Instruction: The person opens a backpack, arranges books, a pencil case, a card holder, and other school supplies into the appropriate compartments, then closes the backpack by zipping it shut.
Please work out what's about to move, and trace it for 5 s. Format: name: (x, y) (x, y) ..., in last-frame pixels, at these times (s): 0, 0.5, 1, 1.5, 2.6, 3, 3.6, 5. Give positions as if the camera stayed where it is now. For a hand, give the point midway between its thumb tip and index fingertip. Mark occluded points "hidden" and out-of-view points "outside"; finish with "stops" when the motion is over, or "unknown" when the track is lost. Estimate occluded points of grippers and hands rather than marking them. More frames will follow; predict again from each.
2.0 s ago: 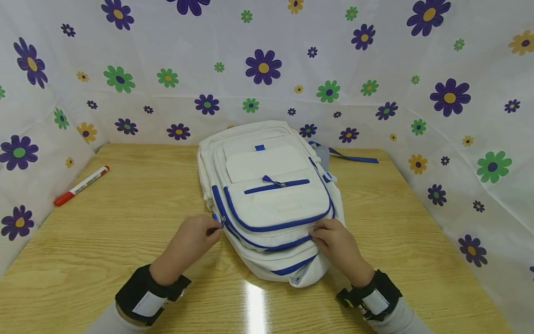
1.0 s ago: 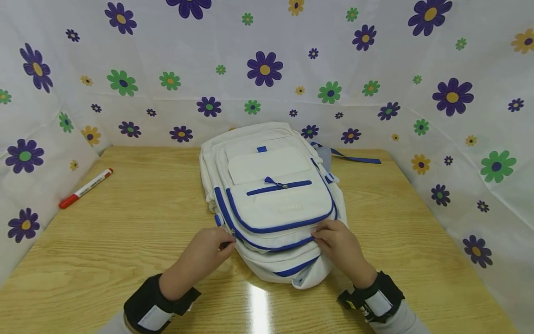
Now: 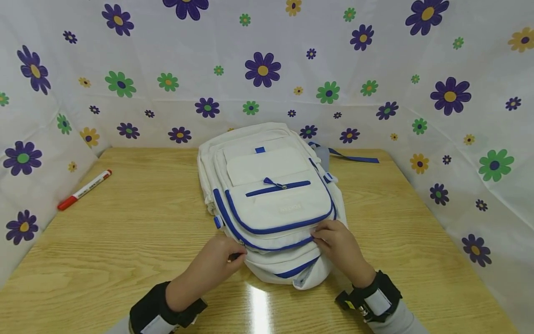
left hand: (241, 252) (235, 247) (222, 243) (219, 249) (240, 252) (247, 256) (260, 259) (246, 248)
right hand: (302, 232) (293, 239) (271, 243) (274, 237) (271, 240) (271, 239) (273, 241) (257, 251)

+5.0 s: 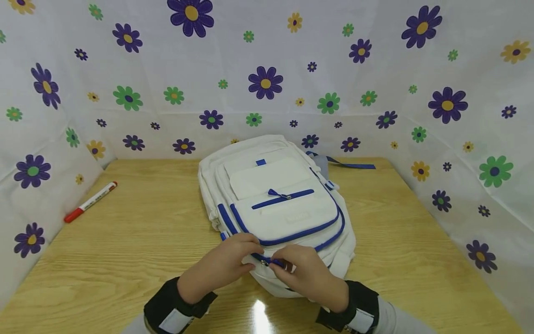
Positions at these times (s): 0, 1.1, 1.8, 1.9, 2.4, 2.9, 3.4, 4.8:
left hand: (252, 256) (253, 256) (254, 255) (254, 255) (253, 255) (251, 257) (244, 256) (218, 249)
right hand: (263, 259) (283, 262) (297, 259) (299, 258) (310, 254) (319, 250) (322, 248) (324, 242)

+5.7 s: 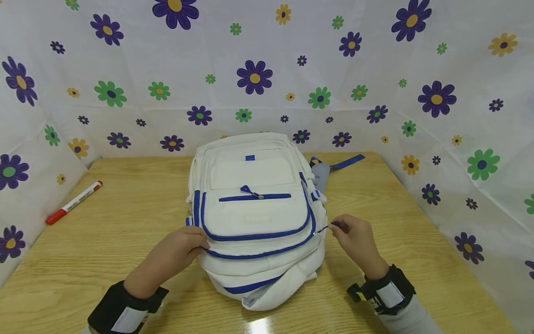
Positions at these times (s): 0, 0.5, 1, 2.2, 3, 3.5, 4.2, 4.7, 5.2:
right hand: (318, 222) (317, 213) (316, 205) (310, 186) (305, 176) (303, 173) stops

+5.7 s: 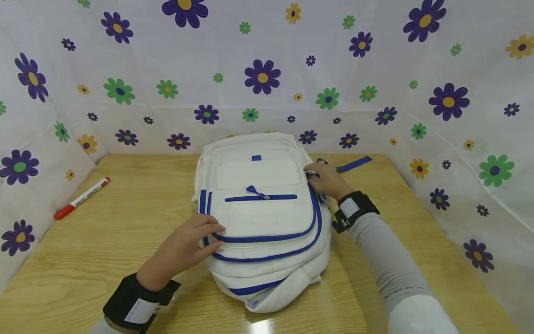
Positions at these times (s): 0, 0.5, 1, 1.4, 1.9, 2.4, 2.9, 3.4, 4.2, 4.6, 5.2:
right hand: (297, 173) (295, 178) (296, 178) (301, 180) (312, 184) (312, 190) (312, 193) (313, 195) (314, 199) (314, 203) (316, 207)

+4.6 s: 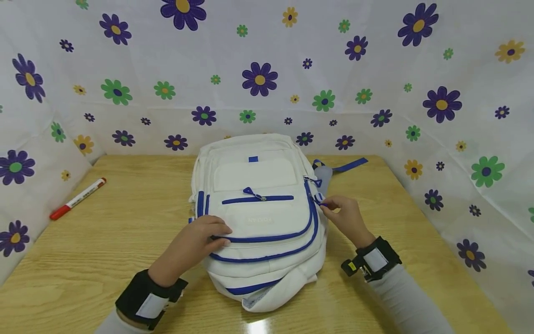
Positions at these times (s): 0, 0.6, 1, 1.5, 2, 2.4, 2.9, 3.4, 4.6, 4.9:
right hand: (310, 204) (313, 208) (313, 210) (314, 212) (314, 215) (316, 217) (315, 221) (316, 225) (313, 234) (313, 236)

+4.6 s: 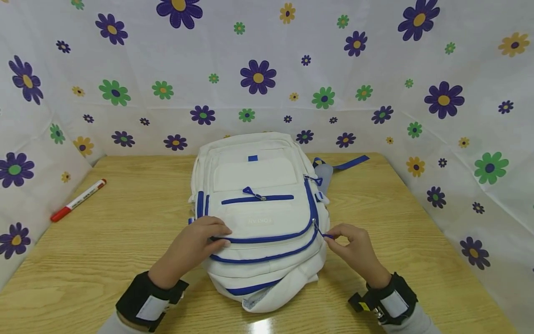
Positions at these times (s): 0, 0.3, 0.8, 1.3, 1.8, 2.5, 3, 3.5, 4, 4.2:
right hand: (313, 234) (313, 235) (311, 240) (308, 242) (302, 247) (298, 251) (291, 253) (287, 254) (283, 256) (281, 257)

